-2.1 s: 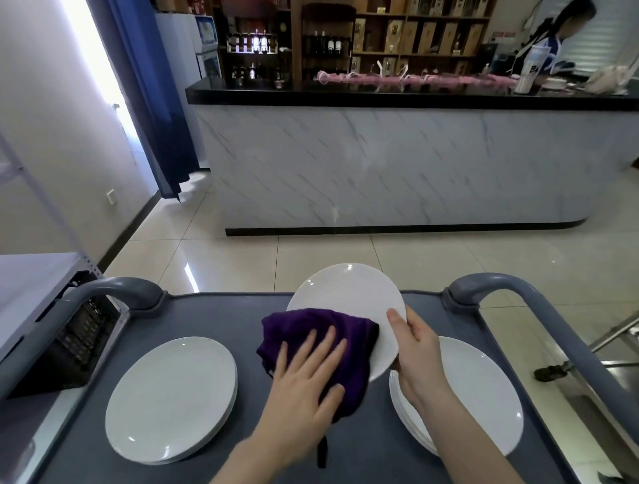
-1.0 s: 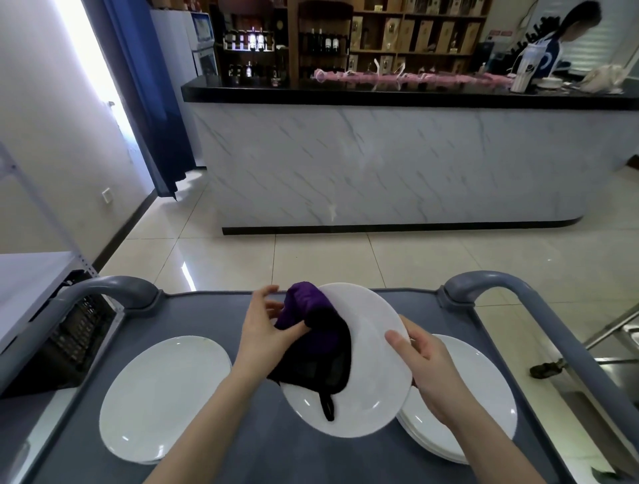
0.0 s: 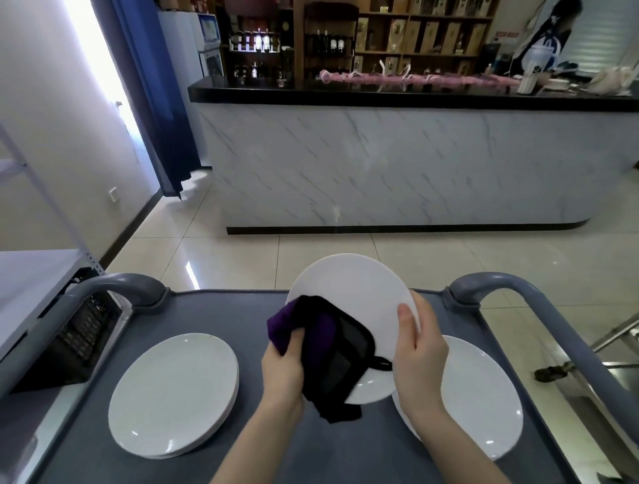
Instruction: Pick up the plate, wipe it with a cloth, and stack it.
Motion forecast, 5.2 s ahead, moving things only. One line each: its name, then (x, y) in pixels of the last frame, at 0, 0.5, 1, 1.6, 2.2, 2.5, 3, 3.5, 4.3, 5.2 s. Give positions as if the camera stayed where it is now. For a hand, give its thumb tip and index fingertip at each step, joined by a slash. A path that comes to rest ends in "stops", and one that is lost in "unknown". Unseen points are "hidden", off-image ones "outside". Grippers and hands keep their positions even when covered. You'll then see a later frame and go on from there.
white round plate: (350, 328) (352, 382) (342, 343) (332, 372) (354, 381) (340, 369) (336, 344) (332, 334) (342, 350) (332, 382)
purple and black cloth: (324, 354) (321, 357) (316, 362) (303, 346) (313, 363) (315, 341) (299, 351) (296, 340) (306, 343) (296, 355)
left hand: (300, 319)/(302, 318) (324, 333)/(324, 321) (291, 332)/(292, 329) (294, 319)/(296, 314) (317, 337)/(317, 329) (310, 307)/(306, 310) (283, 323)/(289, 317) (271, 305)/(275, 306) (288, 306)/(288, 308) (289, 321)/(290, 322)
right hand: (405, 306)/(396, 292) (357, 324)/(346, 314) (395, 324)/(388, 314) (352, 310)/(348, 316) (350, 313)/(349, 319) (367, 305)/(359, 311) (378, 306)/(372, 296) (378, 290)/(380, 319) (377, 292)/(378, 317) (350, 308)/(349, 318)

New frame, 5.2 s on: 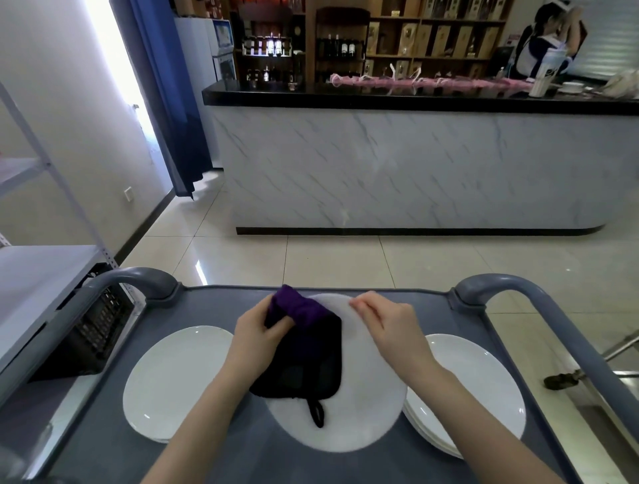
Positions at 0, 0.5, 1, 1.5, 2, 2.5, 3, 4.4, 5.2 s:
white round plate: (335, 372) (340, 324) (345, 339) (346, 342) (337, 323) (354, 362) (350, 322) (342, 340) (348, 341)
purple and black cloth: (302, 346) (305, 357) (305, 331) (303, 348) (311, 343) (314, 348) (328, 363) (333, 342) (336, 338)
left hand: (295, 314)/(297, 315) (289, 328)/(292, 324) (291, 298)/(290, 299) (292, 320)/(295, 313) (287, 309)/(289, 306) (310, 321)/(312, 310) (314, 329)/(310, 323) (327, 306)/(325, 289) (329, 317)/(338, 276)
right hand: (355, 302)/(353, 312) (392, 284)/(387, 292) (373, 279)/(368, 288) (368, 295)/(367, 290) (397, 291)/(385, 306) (362, 298)/(360, 307) (410, 287)/(401, 305) (355, 320)/(344, 309) (371, 322)/(358, 311)

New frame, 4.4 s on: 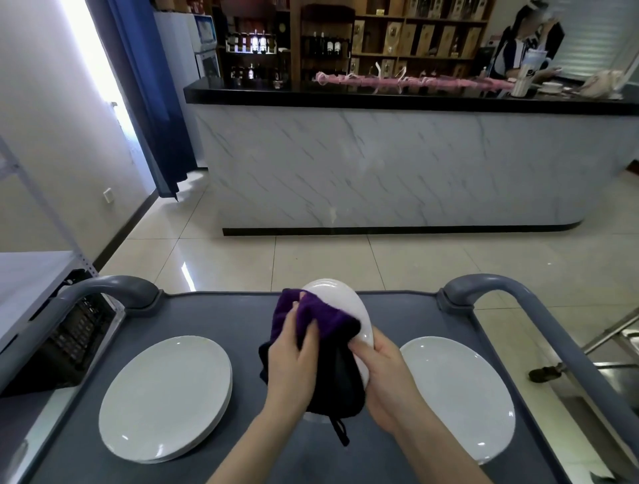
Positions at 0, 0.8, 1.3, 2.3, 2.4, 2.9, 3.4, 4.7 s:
white round plate: (330, 350) (336, 351) (339, 328) (356, 340) (355, 339) (305, 349) (217, 363) (186, 395)
purple and black cloth: (321, 351) (324, 347) (329, 368) (330, 404) (327, 417) (295, 414) stops
left hand: (314, 315)/(311, 297) (316, 326)/(325, 283) (331, 366)/(333, 317) (325, 380)/(328, 358) (317, 388)/(325, 366) (259, 345)/(259, 334) (154, 379)/(151, 354) (100, 404)/(112, 400)
right hand: (343, 329)/(332, 318) (359, 331)/(346, 320) (363, 317)/(352, 305) (372, 331)/(363, 327) (366, 334)/(358, 326) (320, 406)/(281, 375) (260, 358)/(271, 324) (228, 384)/(216, 367)

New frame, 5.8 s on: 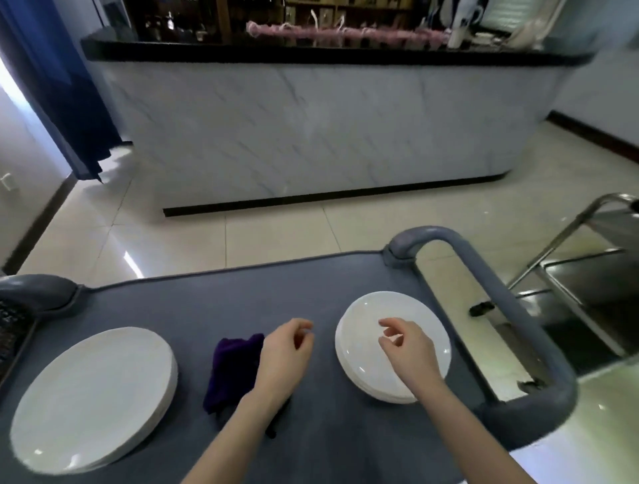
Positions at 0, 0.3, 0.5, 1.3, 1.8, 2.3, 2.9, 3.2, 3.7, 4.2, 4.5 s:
purple and black cloth: (242, 379) (242, 379) (242, 379) (242, 379) (249, 390) (206, 342) (271, 316) (285, 305) (243, 304) (290, 304) (276, 277)
white round plate: (394, 344) (394, 344) (392, 344) (319, 329) (315, 336) (305, 337) (281, 321) (276, 313) (290, 297) (279, 298) (272, 321)
left hand: (308, 332)/(312, 324) (362, 345)/(349, 318) (355, 351)/(346, 321) (257, 333)/(258, 314) (246, 374)/(244, 343) (202, 293)/(202, 302) (267, 343)/(277, 310) (289, 328)/(297, 293) (243, 324)/(246, 292) (291, 323)/(305, 287) (277, 284)/(284, 252)
right hand: (383, 339)/(377, 322) (434, 347)/(436, 321) (435, 351)/(440, 325) (363, 325)/(361, 300) (355, 328)/(355, 304) (347, 328)/(346, 301) (320, 321)/(312, 302) (316, 312)/(308, 298) (329, 301)/(321, 271) (320, 299)/(307, 277) (320, 313)/(309, 280)

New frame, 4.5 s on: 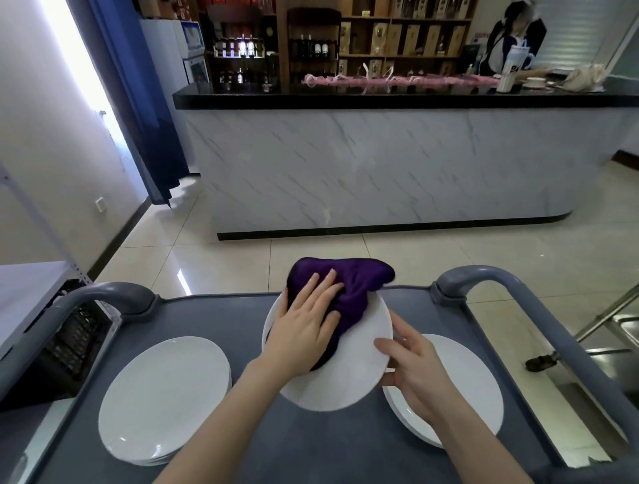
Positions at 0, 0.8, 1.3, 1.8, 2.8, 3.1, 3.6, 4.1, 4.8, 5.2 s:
purple and black cloth: (334, 302) (293, 346) (312, 336) (305, 344) (285, 333) (295, 331) (294, 345) (295, 340) (292, 335) (302, 346)
white round plate: (327, 344) (339, 369) (346, 371) (343, 325) (333, 342) (331, 363) (337, 342) (332, 339) (333, 364) (336, 319)
left hand: (335, 309)/(341, 280) (300, 324)/(295, 298) (311, 312)/(313, 300) (290, 320)/(289, 322) (278, 312)/(279, 303) (291, 310)/(293, 299) (280, 317)/(281, 315) (280, 312)/(282, 316) (296, 316)/(296, 303) (279, 322)/(282, 321)
right hand: (374, 341)/(365, 308) (373, 322)/(355, 305) (358, 307)/(345, 297) (391, 296)/(382, 281) (359, 291)/(354, 283) (344, 298)/(342, 304) (382, 297)/(371, 301) (384, 298)/(372, 304) (350, 302)/(346, 313) (394, 291)/(381, 308)

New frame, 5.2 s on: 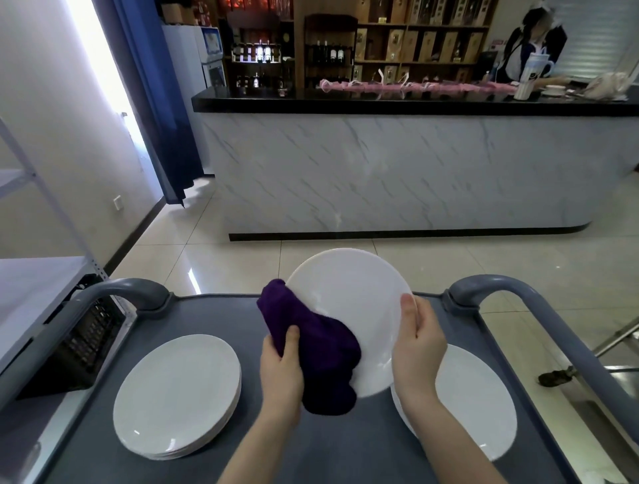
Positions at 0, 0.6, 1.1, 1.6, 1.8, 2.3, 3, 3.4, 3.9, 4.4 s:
purple and black cloth: (315, 349) (312, 344) (297, 352) (292, 333) (314, 350) (314, 356) (299, 335) (299, 334) (301, 340) (304, 342)
white round plate: (348, 323) (335, 390) (336, 335) (333, 346) (340, 318) (349, 393) (342, 342) (340, 335) (346, 350) (344, 326)
left hand: (292, 324)/(295, 323) (312, 321)/(310, 313) (277, 325)/(279, 322) (279, 307)/(281, 308) (286, 328)/(290, 328) (317, 335)/(314, 327) (290, 314)/(290, 309) (285, 308)/(287, 306) (296, 318)/(294, 310) (286, 314)/(289, 319)
right hand: (408, 298)/(395, 314) (361, 323)/(358, 334) (387, 305)/(382, 308) (372, 296)/(372, 320) (400, 296)/(383, 309) (355, 319)/(361, 337) (368, 300)/(370, 292) (382, 288)/(396, 320) (377, 298)/(388, 323) (394, 297)/(393, 327)

